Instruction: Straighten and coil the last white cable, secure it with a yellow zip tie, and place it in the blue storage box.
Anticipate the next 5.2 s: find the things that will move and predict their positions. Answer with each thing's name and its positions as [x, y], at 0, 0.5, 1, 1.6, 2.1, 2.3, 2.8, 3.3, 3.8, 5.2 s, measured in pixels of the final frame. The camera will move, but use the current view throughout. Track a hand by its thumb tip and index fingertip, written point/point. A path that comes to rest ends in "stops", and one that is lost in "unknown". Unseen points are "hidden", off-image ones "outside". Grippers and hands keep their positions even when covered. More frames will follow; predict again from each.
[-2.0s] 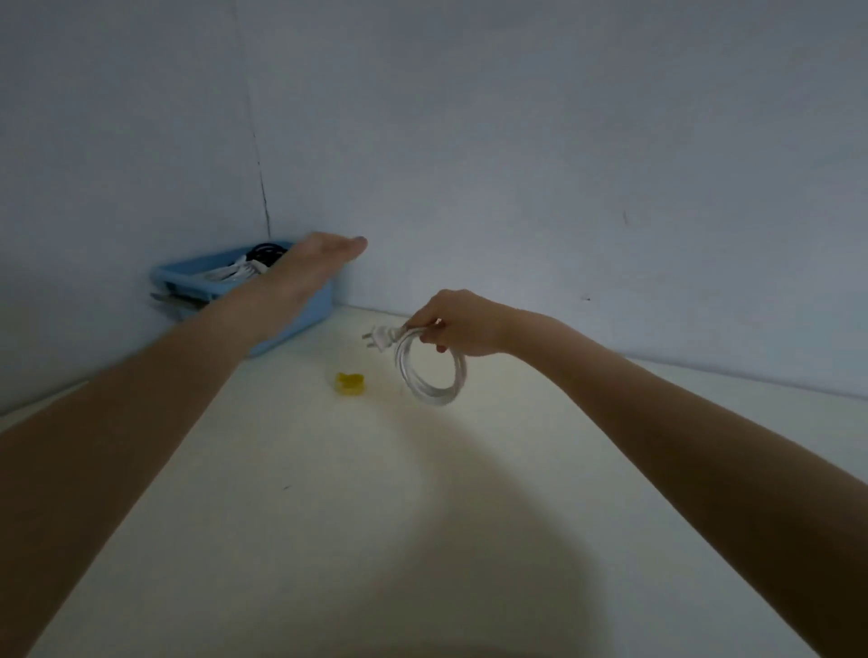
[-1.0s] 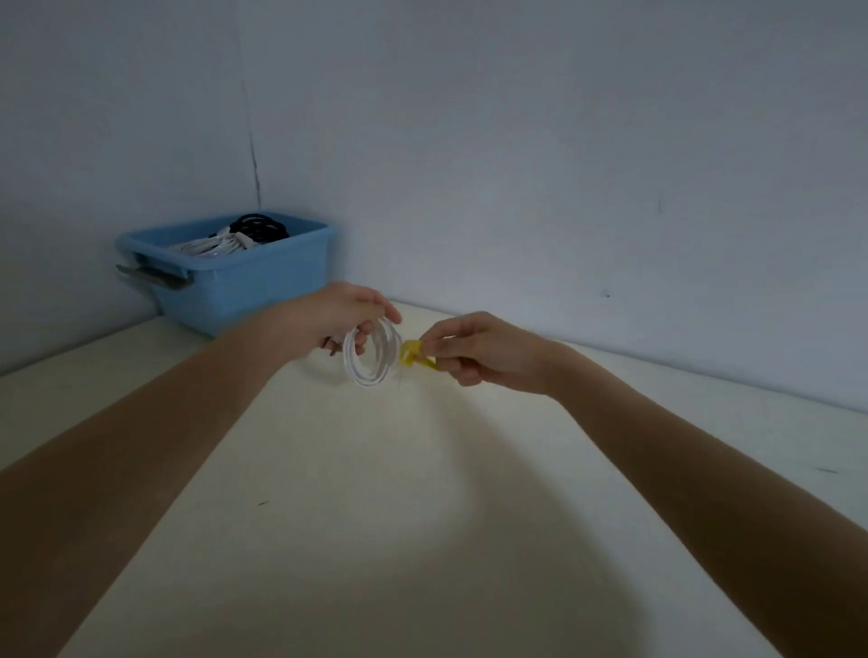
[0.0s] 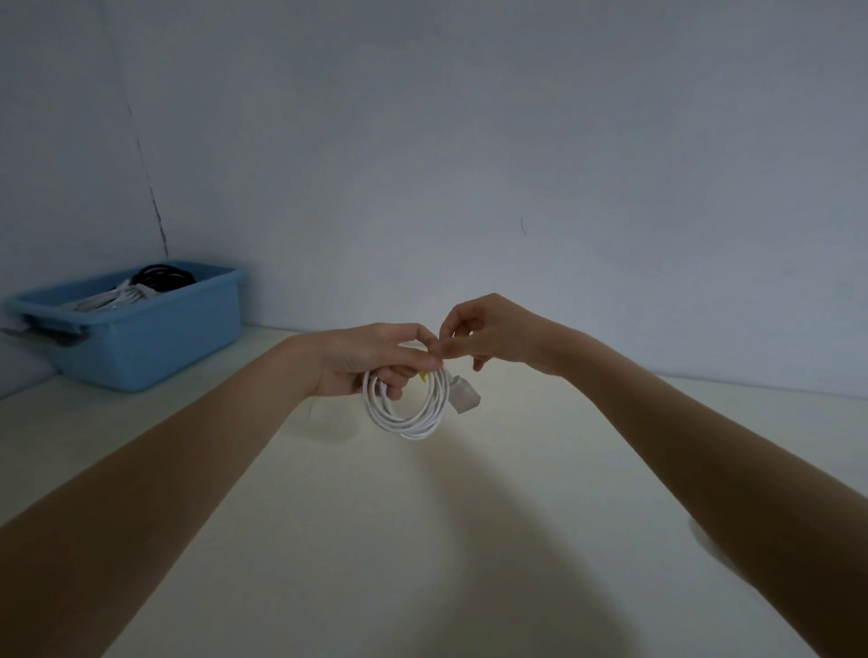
coiled white cable: [406, 399] [405, 408] [422, 393] [442, 375] [432, 349] [430, 354] [433, 353] [439, 352] [450, 353] [450, 340]
yellow cable tie: [423, 374] [444, 359] [448, 352] [455, 342] [432, 347] [435, 348] [438, 343] [455, 285] [463, 315] [450, 297]
left hand: [440, 368]/[440, 360] [439, 381]/[436, 377] [440, 370]/[449, 359] [457, 359]/[465, 357] [436, 337]/[444, 327] [437, 329]/[447, 322] [435, 325]/[435, 328] [436, 324]/[445, 329] [464, 318]/[449, 336] [449, 310]/[454, 322]
right hand: [432, 352]/[442, 351] [449, 346]/[491, 348] [454, 338]/[472, 347] [455, 362]/[445, 363] [448, 348]/[440, 306] [442, 333]/[429, 307] [434, 315]/[434, 316] [446, 294]/[467, 307] [454, 309]/[460, 318] [449, 298]/[451, 281]

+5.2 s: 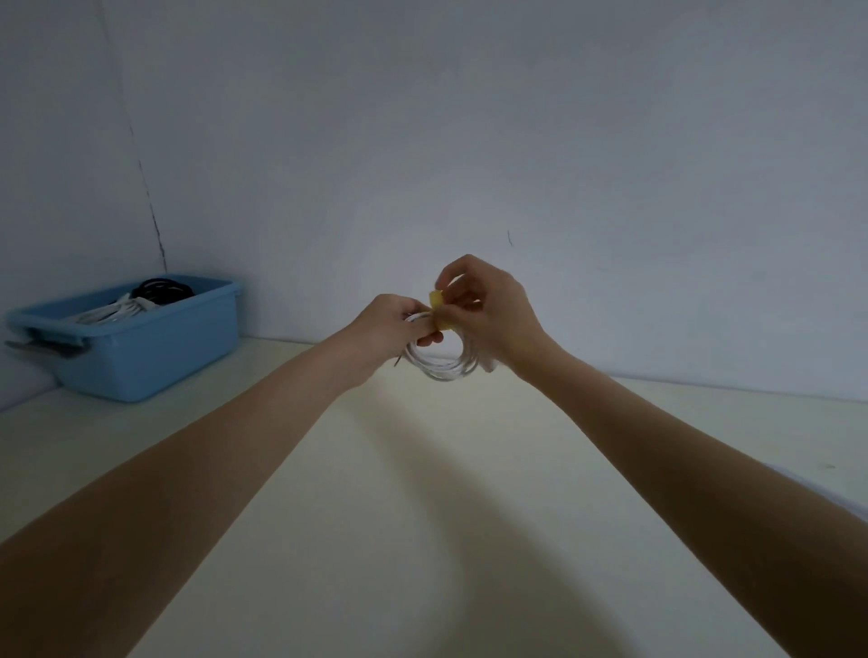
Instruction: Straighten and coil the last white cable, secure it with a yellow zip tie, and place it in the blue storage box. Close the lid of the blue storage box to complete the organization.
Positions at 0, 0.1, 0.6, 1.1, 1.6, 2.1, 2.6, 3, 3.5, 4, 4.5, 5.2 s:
coiled white cable: [439, 347] [444, 349] [427, 334] [309, 331] [258, 275] [367, 313] [367, 311] [367, 311] [367, 311] hidden hidden hidden
yellow cable tie: [438, 307] [448, 308] [435, 301] [325, 311] [278, 257] [381, 307] [379, 310] [379, 310] [379, 310] hidden hidden hidden
blue storage box: [133, 338] [133, 338] [133, 338] [124, 325] [190, 331] [348, 345] [358, 355] stops
white box lid with gray handle: [792, 489] [792, 489] [792, 489] [792, 489] [792, 489] [792, 489] [792, 489] outside outside [485, 301] [349, 300] [350, 308]
left hand: [438, 319]/[442, 330] [443, 319]/[449, 332] [431, 302]/[433, 295] [225, 303]/[224, 294] [189, 311]/[194, 302] [344, 322]/[348, 307] [618, 428]/[622, 429] [738, 519]/[745, 517] [747, 511]/[716, 485] [432, 285]/[444, 254] [332, 290]/[340, 291] [327, 302]/[323, 306]
right hand: [437, 307]/[438, 292] [448, 302]/[454, 294] [435, 311]/[431, 317] [318, 320]/[325, 314] [268, 260]/[283, 258] [393, 298]/[393, 298] [657, 476]/[695, 488] [759, 592]/[743, 525] outside [479, 302]/[471, 279] [349, 292]/[331, 292] [343, 303]/[326, 303]

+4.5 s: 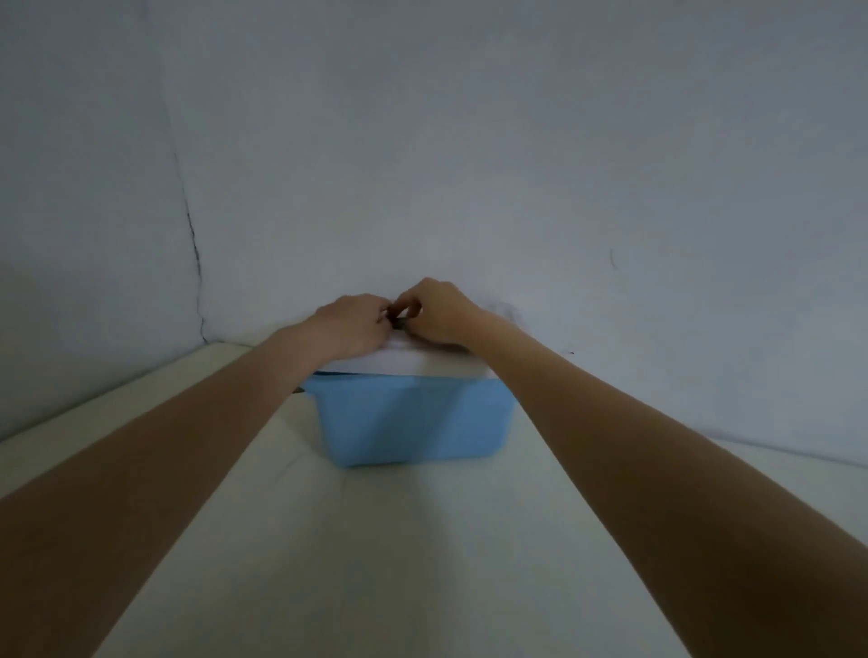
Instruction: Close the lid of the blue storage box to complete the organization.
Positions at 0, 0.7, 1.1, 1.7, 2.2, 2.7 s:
blue storage box: [411, 404] [411, 404] [411, 404] [411, 404] [411, 404] [334, 414]
white box lid with gray handle: [410, 339] [410, 349] [419, 346] [419, 345] [417, 347] [334, 352]
left hand: [385, 317]/[393, 316] [377, 332]/[371, 333] [438, 330]/[409, 324] [349, 330]/[329, 318] [325, 336]/[302, 347] [323, 333]/[309, 327]
right hand: [406, 321]/[383, 318] [397, 335]/[376, 332] [485, 332]/[510, 356] [516, 327]/[511, 331] [511, 332]/[506, 333] [388, 394]/[408, 346]

